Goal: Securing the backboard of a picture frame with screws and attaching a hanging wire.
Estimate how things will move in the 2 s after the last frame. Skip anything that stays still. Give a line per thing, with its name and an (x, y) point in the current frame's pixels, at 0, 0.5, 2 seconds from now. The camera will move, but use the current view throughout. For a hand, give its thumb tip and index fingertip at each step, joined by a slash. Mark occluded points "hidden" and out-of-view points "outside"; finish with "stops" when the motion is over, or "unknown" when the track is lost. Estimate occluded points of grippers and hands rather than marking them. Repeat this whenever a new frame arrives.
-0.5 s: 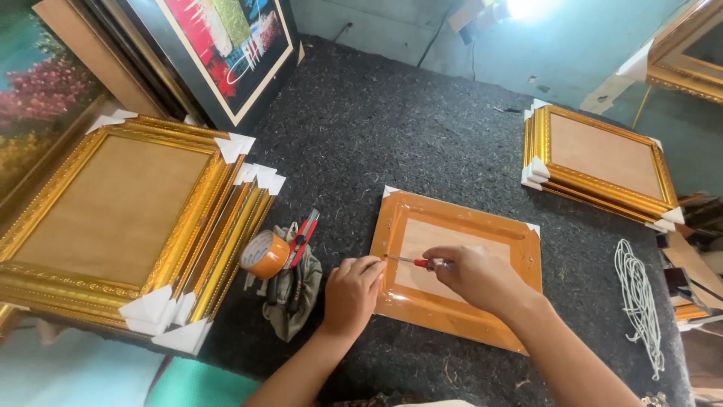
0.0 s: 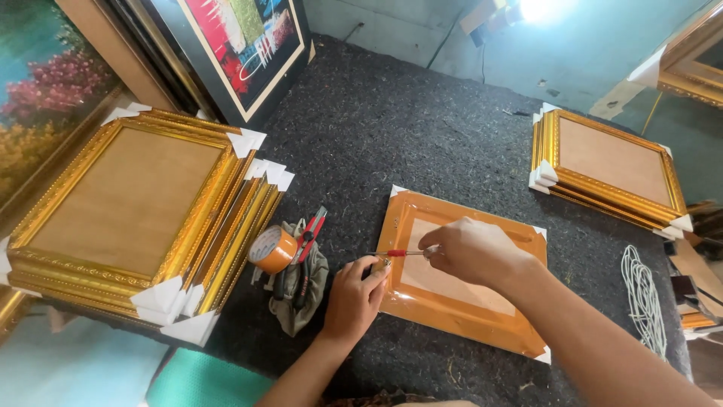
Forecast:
screwdriver with red collar: (416, 252) (390, 237) (411, 228)
left hand: (383, 279)/(389, 265) (380, 279)/(378, 278) (379, 290)/(376, 237)
right hand: (433, 254)/(424, 252) (397, 235)/(391, 240) (403, 223)/(405, 218)

